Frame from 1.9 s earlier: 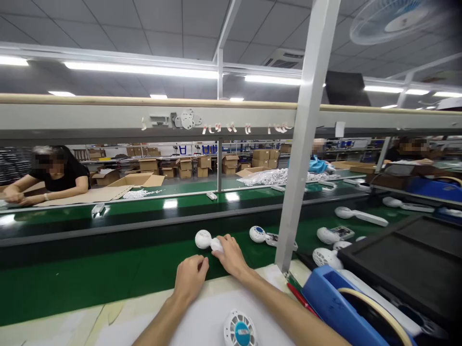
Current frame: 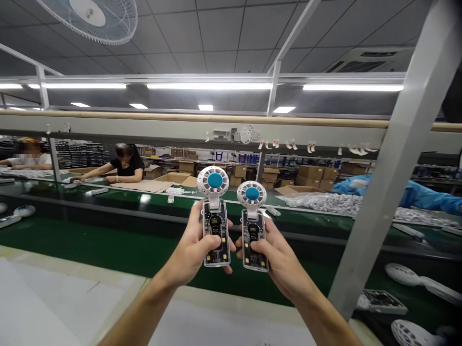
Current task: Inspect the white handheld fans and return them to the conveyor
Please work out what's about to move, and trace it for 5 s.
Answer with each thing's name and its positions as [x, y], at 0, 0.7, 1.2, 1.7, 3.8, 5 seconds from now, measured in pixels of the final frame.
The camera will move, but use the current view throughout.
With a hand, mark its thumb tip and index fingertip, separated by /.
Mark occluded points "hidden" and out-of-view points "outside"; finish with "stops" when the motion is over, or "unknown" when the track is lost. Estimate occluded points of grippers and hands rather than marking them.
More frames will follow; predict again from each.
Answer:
white handheld fan: [214, 217] [218, 218] [221, 222] [220, 223] [169, 222] [168, 262]
white handheld fan: [253, 227] [259, 225] [259, 227] [256, 232] [285, 228] outside
white handheld fan: hidden hidden hidden hidden [250, 280] [206, 268]
left hand: [223, 234]/[215, 205] [226, 238]/[216, 204] [231, 240]/[220, 210] [231, 240]/[221, 211] [195, 213]/[189, 215] [230, 279]/[235, 264]
right hand: [250, 240]/[248, 216] [256, 242]/[256, 207] [257, 242]/[255, 207] [256, 242]/[253, 208] [268, 244]/[271, 203] outside

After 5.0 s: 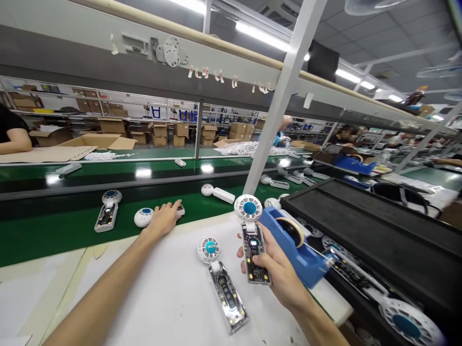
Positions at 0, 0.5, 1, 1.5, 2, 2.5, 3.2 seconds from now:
white handheld fan: [253, 239] [254, 242] [250, 249] [245, 236] [238, 221] stops
white handheld fan: [157, 215] [152, 201] [136, 198] [106, 185] outside [48, 121] hidden
white handheld fan: [218, 194] [218, 194] [218, 194] [218, 194] [162, 196] [148, 148] [184, 126]
left hand: [180, 215]/[183, 203] [155, 193]/[146, 192] [140, 201]/[133, 199] unknown
right hand: [252, 253]/[251, 222] [253, 256]/[251, 227] [250, 272]/[246, 230] [255, 255]/[256, 245] [182, 208]/[183, 198] [183, 169]/[180, 168] [190, 164]/[193, 137]

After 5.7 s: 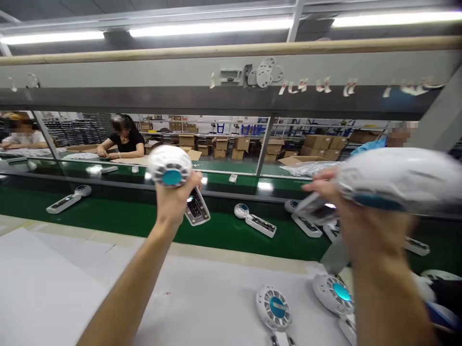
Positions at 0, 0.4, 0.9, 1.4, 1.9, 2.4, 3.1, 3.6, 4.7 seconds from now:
white handheld fan: [180, 185] [203, 214] [181, 219] stops
white handheld fan: hidden [283, 226] [280, 236] stops
white handheld fan: [256, 220] [256, 220] [256, 220] [219, 208] [168, 249] hidden [237, 165] [232, 172] [232, 174]
white handheld fan: [303, 221] [303, 221] [288, 217] [286, 209] [282, 191] hidden [284, 162] [276, 168] [274, 168]
left hand: [202, 177]/[196, 179] [207, 210]/[201, 204] [217, 214]/[217, 210] [213, 214]/[212, 203] [172, 222]/[167, 227] [227, 183]/[226, 173] [240, 196]/[225, 163] [241, 199]/[228, 166] [239, 200]/[234, 173]

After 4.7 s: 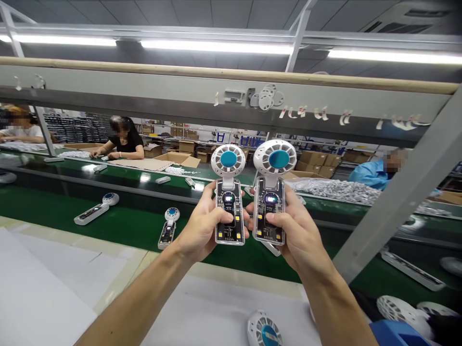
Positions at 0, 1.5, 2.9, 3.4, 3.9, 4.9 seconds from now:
white handheld fan: [229, 194] [117, 189] hidden hidden hidden [35, 207]
white handheld fan: [272, 192] [315, 208] [240, 243] stops
white handheld fan: [328, 254] [328, 254] hidden hidden [292, 198] [229, 182]
white handheld fan: [270, 246] [270, 246] [205, 228] [237, 222] [352, 199] [287, 186]
left hand: [235, 216]/[231, 187] [171, 180]/[160, 183] unknown
right hand: [263, 210]/[266, 177] [273, 205]/[275, 196] [191, 227]/[197, 225] unknown

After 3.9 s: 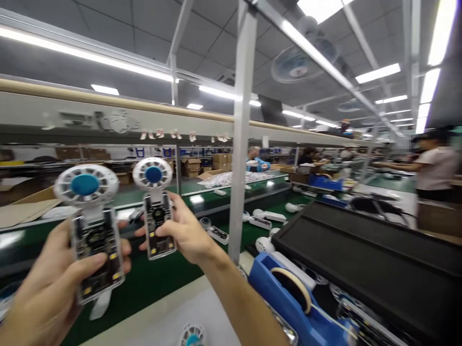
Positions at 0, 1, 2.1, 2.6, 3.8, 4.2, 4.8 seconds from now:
white handheld fan: [101, 303] [101, 303] [101, 303] [101, 303] [101, 303] hidden outside
white handheld fan: [92, 231] outside hidden hidden outside outside outside
white handheld fan: [157, 208] [30, 234] hidden hidden [96, 275] [46, 331] [46, 331]
white handheld fan: hidden hidden hidden hidden [160, 270] [160, 270] [138, 273]
left hand: [115, 246]/[103, 218] [102, 251]/[93, 207] [104, 242]/[94, 211] [104, 239]/[94, 211] [84, 259]/[77, 261] outside unknown
right hand: [156, 231]/[157, 195] [149, 233]/[153, 196] [143, 230]/[152, 195] [143, 230]/[150, 195] [153, 229]/[158, 224] [163, 252]/[165, 256] [175, 267]/[175, 261]

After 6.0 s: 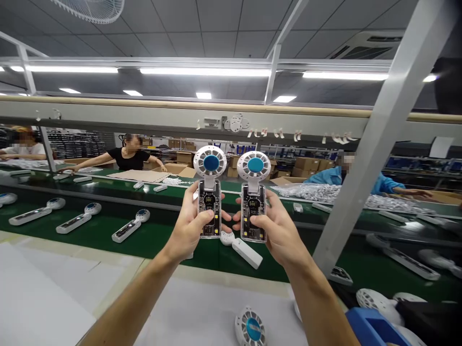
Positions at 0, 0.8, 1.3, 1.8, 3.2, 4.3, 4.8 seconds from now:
white handheld fan: hidden hidden [187, 191] [187, 190] [193, 221] [165, 233] [165, 233]
white handheld fan: hidden hidden hidden hidden [251, 216] [232, 247] [232, 247]
white handheld fan: [243, 249] [243, 249] [243, 249] [243, 249] [243, 249] [139, 226] [159, 193]
white handheld fan: hidden hidden [253, 253] [253, 253] [253, 253] [201, 247] [210, 218]
left hand: [216, 209]/[207, 184] [217, 211]/[207, 181] [217, 212]/[203, 181] [213, 209]/[199, 180] [207, 220]/[203, 217] [156, 225]/[147, 219] [168, 194]/[173, 190]
right hand: [248, 214]/[253, 188] [243, 215]/[248, 187] [241, 216]/[246, 185] [239, 216]/[243, 187] [256, 217]/[264, 210] [214, 257]/[214, 246] [215, 238]/[217, 233]

